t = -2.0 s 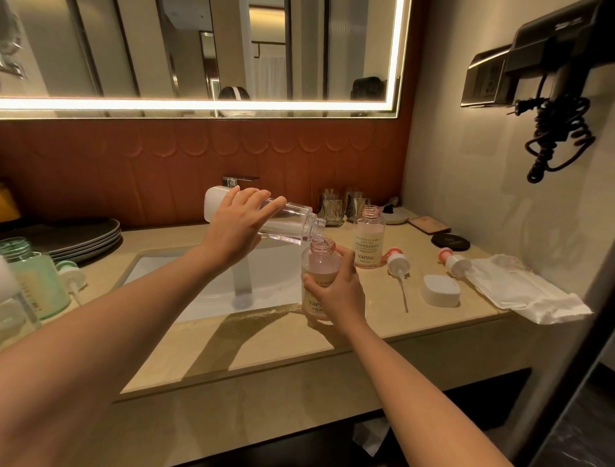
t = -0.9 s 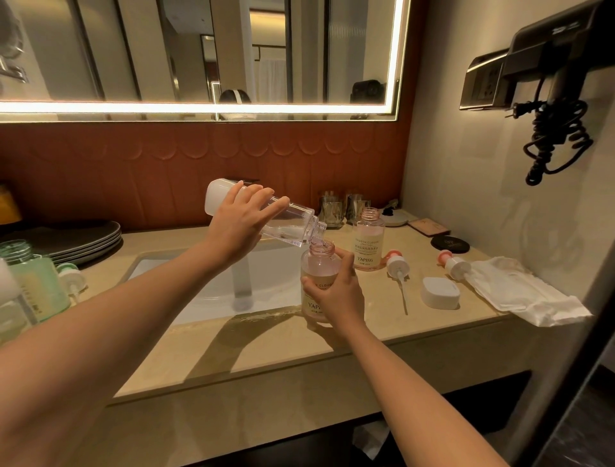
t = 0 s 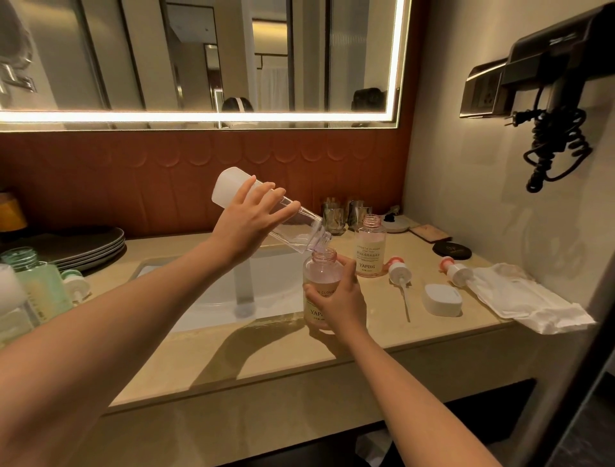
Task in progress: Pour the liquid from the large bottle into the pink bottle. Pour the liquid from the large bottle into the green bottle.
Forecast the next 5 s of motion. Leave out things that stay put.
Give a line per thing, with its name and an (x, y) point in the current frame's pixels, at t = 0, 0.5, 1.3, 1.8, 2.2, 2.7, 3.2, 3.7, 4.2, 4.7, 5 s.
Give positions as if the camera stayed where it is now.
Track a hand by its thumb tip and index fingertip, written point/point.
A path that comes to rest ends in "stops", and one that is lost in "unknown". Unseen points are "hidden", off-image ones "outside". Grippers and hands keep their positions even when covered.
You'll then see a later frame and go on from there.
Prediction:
large clear bottle with white base: (269, 210) (275, 202) (285, 190) (269, 221) (306, 231) (370, 245) (384, 248) (384, 250) (384, 250) hidden hidden
pink bottle with label: (323, 289) (323, 289) (323, 289) (327, 289) (391, 279) (424, 261) (427, 255) (432, 257) hidden hidden hidden
left hand: (255, 227)/(288, 202) (257, 225)/(297, 200) (263, 222)/(312, 196) (263, 233)/(283, 199) (323, 240)/(297, 209) (387, 252)/(361, 224) (402, 260)/(371, 231) (312, 245)/(294, 232) (87, 311)/(78, 300) outside outside
right hand: (307, 284)/(337, 255) (307, 284)/(337, 256) (307, 289)/(336, 255) (310, 286)/(336, 257) (375, 277)/(401, 252) (409, 259)/(434, 238) (416, 255)/(441, 225) (365, 245)/(382, 224) (137, 275)/(162, 255) outside/(11, 280) outside/(2, 275)

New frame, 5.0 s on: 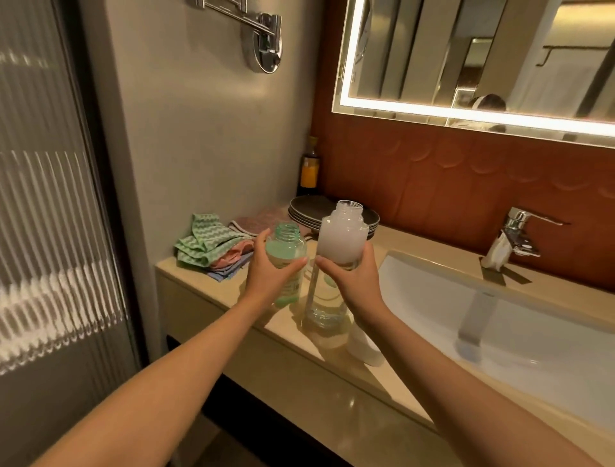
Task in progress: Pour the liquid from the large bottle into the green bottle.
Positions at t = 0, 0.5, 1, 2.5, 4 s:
large clear bottle with white base: (337, 267) (347, 242) (357, 241) (364, 232) (365, 233)
left hand: (307, 260)/(275, 230) (313, 265)/(283, 237) (314, 275)/(282, 239) stops
right hand: (315, 257)/(346, 236) (330, 260)/(345, 212) (336, 257)/(343, 210) (342, 243)/(339, 197) (342, 242)/(338, 196)

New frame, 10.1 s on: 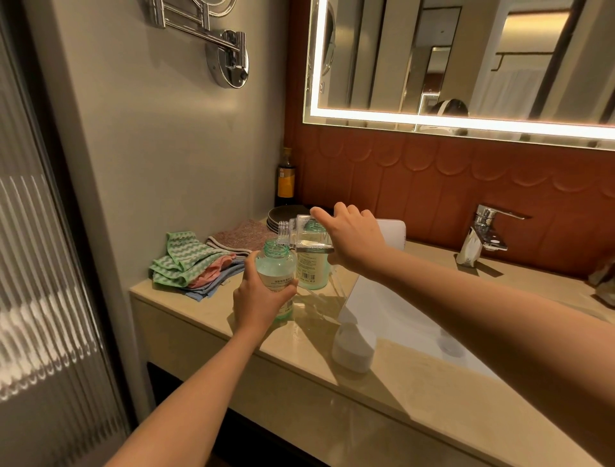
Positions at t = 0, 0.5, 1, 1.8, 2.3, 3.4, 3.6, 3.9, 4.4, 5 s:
large clear bottle with white base: (343, 235) (343, 235) (343, 235) (343, 234) (344, 236) (379, 269) (381, 271) (381, 268) (384, 253) (388, 245)
green bottle with label: (276, 281) (276, 281) (276, 282) (276, 282) (277, 280) (266, 264) stops
green bottle with label: (312, 258) (312, 258) (312, 258) (312, 258) (312, 258) (312, 258) (317, 252) (316, 270) (316, 284) (317, 285)
left hand: (296, 279)/(256, 250) (296, 278)/(255, 250) (296, 279)/(256, 251) (296, 279)/(258, 251) (296, 279)/(258, 250) (336, 251)/(292, 221) (333, 254)/(297, 229) (333, 271)/(298, 241) (333, 286)/(297, 250) (334, 287)/(297, 251)
right hand: (324, 248)/(311, 201) (324, 246)/(312, 201) (324, 246)/(311, 200) (323, 247)/(311, 200) (324, 248)/(313, 203) (359, 271)/(376, 234) (359, 273)/(377, 236) (359, 274)/(372, 232) (361, 266)/(360, 219) (366, 256)/(357, 209)

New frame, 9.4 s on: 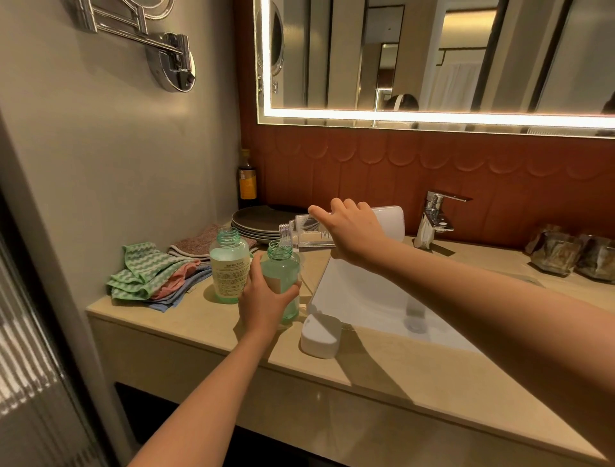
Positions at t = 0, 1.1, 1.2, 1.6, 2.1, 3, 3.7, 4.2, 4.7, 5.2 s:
large clear bottle with white base: (343, 228) (343, 226) (344, 226) (345, 225) (346, 222) (337, 207) (330, 195) (336, 209) (375, 265) (396, 305)
left hand: (299, 281)/(259, 251) (299, 281)/(259, 252) (299, 280)/(259, 251) (299, 281)/(259, 251) (299, 282)/(260, 251) (300, 281)/(258, 252) (301, 280)/(258, 251) (299, 282)/(258, 251) (293, 282)/(252, 248) (282, 290)/(266, 274)
right hand: (326, 240)/(309, 201) (326, 240)/(310, 200) (326, 239)/(310, 201) (329, 236)/(310, 198) (331, 232)/(311, 199) (321, 221)/(296, 191) (323, 224)/(294, 198) (323, 228)/(295, 196) (350, 262)/(379, 226) (374, 303)/(406, 261)

